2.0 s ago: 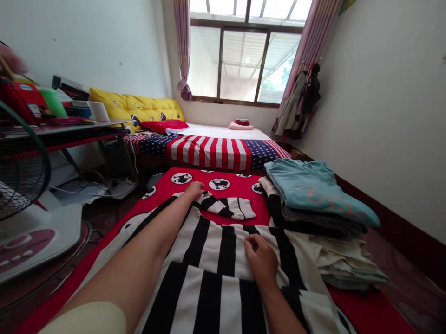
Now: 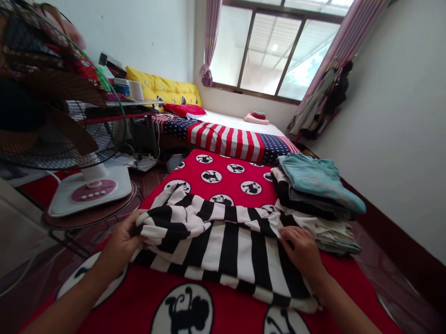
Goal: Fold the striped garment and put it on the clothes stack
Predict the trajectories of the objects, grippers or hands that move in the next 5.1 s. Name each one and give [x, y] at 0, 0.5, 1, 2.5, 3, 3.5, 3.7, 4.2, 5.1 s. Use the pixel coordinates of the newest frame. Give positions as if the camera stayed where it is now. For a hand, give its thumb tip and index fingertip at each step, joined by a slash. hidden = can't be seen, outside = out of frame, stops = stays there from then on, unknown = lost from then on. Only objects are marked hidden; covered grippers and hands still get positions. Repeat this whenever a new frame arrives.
black and white striped sweater: [223, 246] [226, 248] [217, 246] [230, 247] [229, 244] [225, 254] [225, 251] [236, 245] [228, 239]
left hand: [153, 232]/[155, 217] [162, 238]/[163, 228] [231, 234]/[242, 226] [158, 214]/[171, 212] [137, 241]/[158, 225] [165, 232]/[172, 226] [186, 202]/[184, 202] [187, 197]/[187, 198] [186, 194]/[183, 193]
right hand: [282, 238]/[280, 238] [303, 229]/[306, 223] [304, 225]/[307, 230] [243, 238]/[242, 228] [196, 278]/[183, 275] [203, 284]/[208, 278] [260, 209]/[258, 204] [273, 220]/[273, 221] [237, 234]/[238, 218]

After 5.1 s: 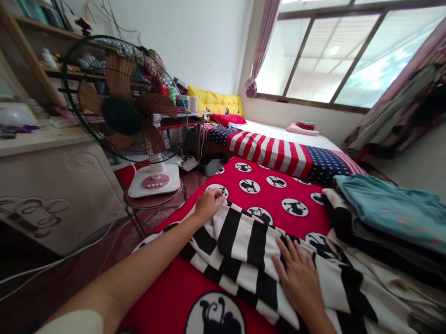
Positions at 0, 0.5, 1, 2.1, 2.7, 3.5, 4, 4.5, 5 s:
black and white striped sweater: [265, 260] [264, 261] [266, 259] [242, 256] [242, 255] [306, 302] [252, 264] [249, 268] [252, 271]
left hand: [227, 200]/[223, 199] [216, 191]/[217, 187] [234, 233]/[233, 215] [293, 320]/[298, 285] outside/[301, 285] outside/[366, 330] [224, 251]/[216, 232] [221, 250]/[209, 228] [244, 262]/[237, 258]
right hand: [276, 258]/[277, 239] [276, 257]/[278, 239] [276, 258]/[278, 240] outside [371, 331]/[378, 330] unknown

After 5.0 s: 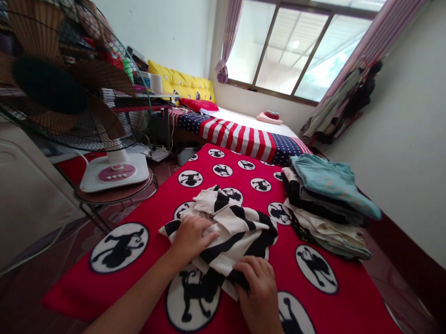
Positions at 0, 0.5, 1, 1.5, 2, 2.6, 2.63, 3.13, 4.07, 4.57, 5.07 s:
black and white striped sweater: [224, 238] [224, 242] [219, 240] [220, 239] [226, 235] [221, 232] [221, 231] [220, 233] [222, 242] [227, 238] [263, 187]
left hand: [218, 232]/[212, 231] [209, 234]/[209, 240] [197, 239]/[193, 250] [203, 237]/[203, 236] [199, 232]/[201, 226] [259, 289]/[260, 293] [258, 288]/[259, 294] [244, 299]/[252, 305] [185, 220]/[173, 207] [196, 228]/[199, 221] [222, 195]/[231, 190]
right hand: [238, 280]/[233, 273] [232, 210]/[230, 204] [229, 194]/[231, 196] [233, 209]/[232, 209] [228, 220]/[226, 209] [273, 229]/[266, 228] [274, 228]/[267, 228] [277, 221]/[273, 224] [229, 210]/[235, 196] [235, 206]/[235, 203] [281, 194]/[282, 187]

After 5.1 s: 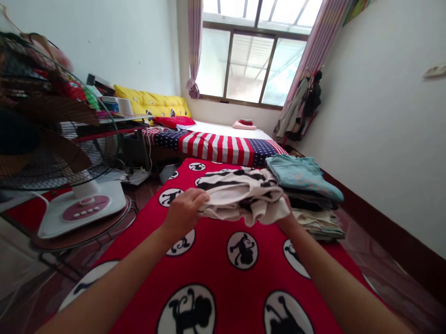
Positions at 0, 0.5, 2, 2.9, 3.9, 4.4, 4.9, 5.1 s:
black and white striped sweater: [240, 193] [233, 226] [227, 229] [235, 225] [231, 230] [233, 225] [233, 230] [234, 231]
left hand: [202, 209]/[211, 202] [215, 220]/[219, 212] [216, 188]/[213, 189] [206, 230]/[213, 230] [236, 203]/[234, 194] [229, 215]/[229, 205] [187, 232]/[189, 229] [211, 242]/[199, 229]
right hand: [258, 196]/[259, 190] [256, 217]/[252, 211] [260, 197]/[259, 199] [259, 238]/[257, 239] [238, 202]/[242, 194] [244, 218]/[250, 208] [291, 242]/[283, 233] [285, 242]/[277, 236]

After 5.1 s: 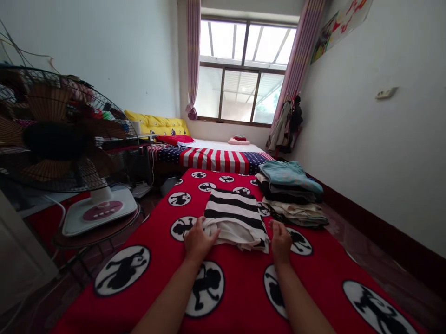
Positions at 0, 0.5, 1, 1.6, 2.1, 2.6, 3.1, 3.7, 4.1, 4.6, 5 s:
left hand: [216, 228]/[205, 219] [205, 226]/[208, 211] [202, 221]/[208, 221] [201, 219]/[206, 219] [198, 215]/[199, 212] [207, 220]/[203, 220] [203, 231]/[211, 224] [214, 230]/[218, 218] [212, 232]/[214, 233] [236, 220]/[233, 206] unknown
right hand: [277, 222]/[271, 222] [223, 246]/[216, 240] [203, 241]/[203, 223] [214, 235]/[211, 235] [221, 227]/[217, 228] [215, 233]/[212, 234] [228, 240]/[220, 237] [254, 241]/[254, 237] [264, 244]/[260, 247] [263, 243]/[259, 246] [247, 216]/[243, 210]

